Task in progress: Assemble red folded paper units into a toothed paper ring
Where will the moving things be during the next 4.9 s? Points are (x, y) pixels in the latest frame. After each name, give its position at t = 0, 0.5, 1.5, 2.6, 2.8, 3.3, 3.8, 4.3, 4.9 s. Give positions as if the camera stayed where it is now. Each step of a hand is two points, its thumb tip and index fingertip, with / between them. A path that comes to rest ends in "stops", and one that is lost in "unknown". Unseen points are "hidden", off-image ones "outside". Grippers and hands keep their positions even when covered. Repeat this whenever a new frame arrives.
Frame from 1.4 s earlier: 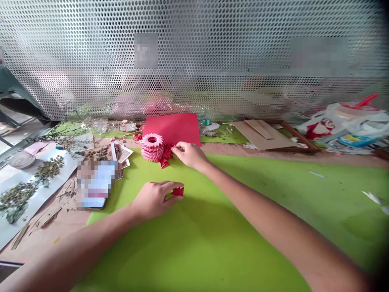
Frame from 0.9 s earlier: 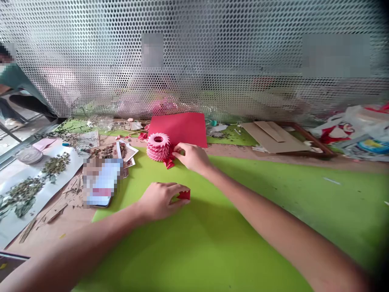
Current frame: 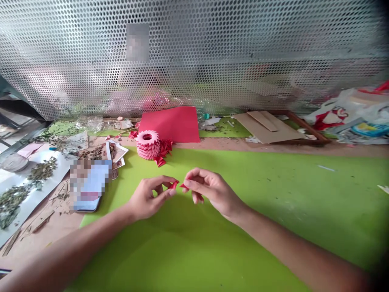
red toothed paper strip: (174, 186) (174, 190) (174, 193) stops
left hand: (176, 190)/(176, 184) (178, 194)/(178, 188) (177, 197)/(177, 190) (175, 197)/(177, 188) (175, 198)/(178, 190) (174, 195)/(176, 186) (173, 197)/(177, 188) (175, 198)/(177, 186) (174, 197)/(178, 192)
right hand: (183, 183)/(186, 183) (181, 185)/(184, 185) (182, 187)/(186, 188) (182, 190)/(183, 189) (181, 191)/(182, 189) (181, 183)/(181, 196) (177, 193)/(181, 206) (177, 192)/(181, 204) (177, 164)/(178, 170)

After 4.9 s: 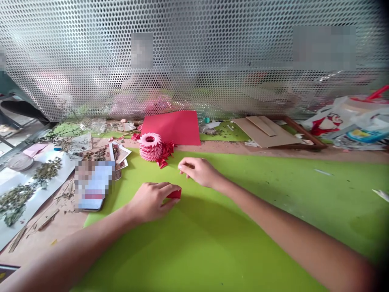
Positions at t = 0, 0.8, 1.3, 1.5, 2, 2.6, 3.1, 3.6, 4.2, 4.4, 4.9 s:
red folded paper unit: hidden (182, 167) (182, 187) (188, 183) (189, 179) (190, 185) (184, 179) (194, 177) (188, 189) stops
left hand: (175, 198)/(179, 193) (175, 198)/(179, 191) (175, 192)/(177, 185) (177, 191)/(177, 186) (180, 198)/(181, 192) (180, 196)/(181, 190) (178, 193)/(178, 185) (179, 196)/(179, 188) (180, 202)/(183, 191) stops
right hand: (179, 166)/(180, 172) (181, 165)/(179, 167) (183, 186)/(180, 186) (187, 179)/(185, 182) (190, 183)/(191, 182) (191, 187)/(193, 185) (189, 192)/(184, 184) (192, 183)/(189, 180) (187, 190)/(189, 204) stops

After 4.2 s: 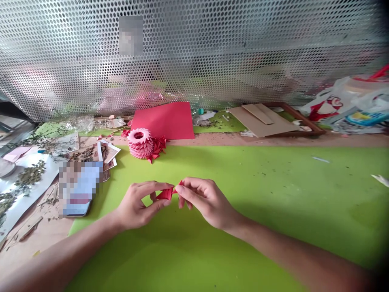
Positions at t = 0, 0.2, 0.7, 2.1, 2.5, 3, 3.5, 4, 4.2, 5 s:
red toothed paper strip: (165, 195) (165, 194) (165, 194) (167, 194) (166, 194) (166, 194) (167, 195) (163, 190) (162, 186) (162, 192)
red folded paper unit: hidden hidden hidden hidden hidden hidden (149, 164) (177, 167) (186, 169) (177, 189)
left hand: (170, 201)/(173, 189) (169, 200)/(173, 188) (170, 201)/(173, 189) (166, 198)/(172, 186) (167, 198)/(172, 185) (167, 199)/(173, 191) (168, 200)/(174, 189) (167, 194)/(170, 187) (165, 190)/(168, 182) (166, 196)/(170, 186)
right hand: (175, 189)/(179, 203) (175, 189)/(179, 202) (177, 187)/(181, 202) (171, 190)/(177, 206) (169, 190)/(175, 206) (168, 165)/(168, 169) (148, 159)/(147, 162) (181, 172)/(173, 169) (181, 172)/(178, 172) (175, 184)/(171, 189)

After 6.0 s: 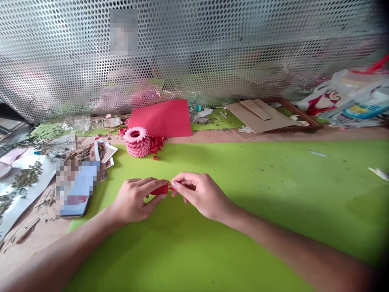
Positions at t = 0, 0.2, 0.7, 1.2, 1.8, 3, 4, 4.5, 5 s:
red toothed paper strip: (160, 190) (161, 190) (161, 188) (162, 193) (160, 188) (165, 198) (164, 199) (158, 188) (164, 191)
red folded paper unit: hidden hidden hidden hidden hidden (170, 196) (168, 197) (171, 185) hidden
left hand: (163, 193)/(168, 183) (163, 193)/(168, 184) (162, 191)/(166, 181) (164, 196)/(168, 186) (163, 192)/(168, 180) (166, 206)/(172, 200) (166, 208)/(172, 202) (162, 191)/(166, 182) (163, 195)/(168, 187)
right hand: (171, 184)/(170, 190) (171, 185)/(169, 185) (170, 182)/(174, 197) (164, 191)/(173, 204) (171, 173)/(174, 186) (176, 197)/(168, 196) (174, 203)/(166, 204) (170, 180)/(175, 190) (168, 187)/(175, 199)

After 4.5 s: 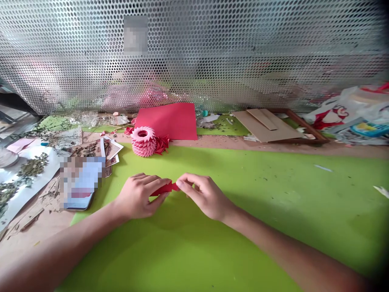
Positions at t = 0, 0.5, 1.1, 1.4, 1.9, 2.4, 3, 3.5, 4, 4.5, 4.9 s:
red toothed paper strip: (163, 189) (168, 193) (168, 187) (170, 184) (170, 188) (171, 183) (168, 188) (167, 189) (167, 192) (167, 191) (187, 158)
left hand: (166, 192)/(171, 184) (167, 196)/(172, 188) (168, 192)/(167, 174) (167, 189)/(167, 176) (169, 191)/(170, 180) (167, 186)/(166, 177) (169, 190)/(168, 182) (168, 190)/(170, 181) (169, 195)/(172, 187) (167, 193)/(170, 185) (169, 191)/(171, 172)
right hand: (176, 182)/(179, 193) (173, 189)/(179, 202) (176, 182)/(180, 196) (178, 180)/(178, 191) (171, 187)/(169, 194) (177, 177)/(179, 190) (176, 182)/(176, 195) (174, 185)/(174, 196) (173, 188)/(174, 200) (174, 189)/(173, 199) (194, 157)/(196, 166)

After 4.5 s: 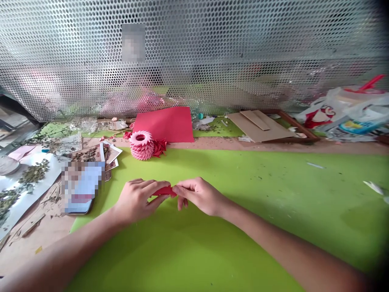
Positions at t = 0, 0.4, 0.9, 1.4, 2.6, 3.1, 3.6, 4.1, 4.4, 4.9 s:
red toothed paper strip: (164, 191) (183, 160) (187, 147) stops
red folded paper unit: hidden hidden hidden hidden (157, 178) (162, 181) (155, 184) (163, 186) (165, 187) (162, 185)
red folded paper unit: hidden hidden hidden hidden (174, 175) (173, 175) (179, 183) (170, 188) (170, 185) (185, 181)
left hand: (165, 194)/(167, 186) (166, 193)/(168, 174) (167, 197)/(171, 189) (166, 197)/(171, 191) (159, 172)/(157, 173) (161, 179)/(160, 177) (159, 174)/(161, 175) (165, 189)/(163, 176) (166, 188)/(163, 180) (161, 183)/(159, 176)
right hand: (171, 189)/(171, 200) (190, 159)/(193, 167) (187, 147)/(200, 150) (159, 154)/(158, 155) (172, 181)/(169, 174) (172, 174)/(174, 177) (172, 174)/(177, 186) (169, 183)/(171, 194) (167, 183)/(170, 192) (181, 173)/(176, 179)

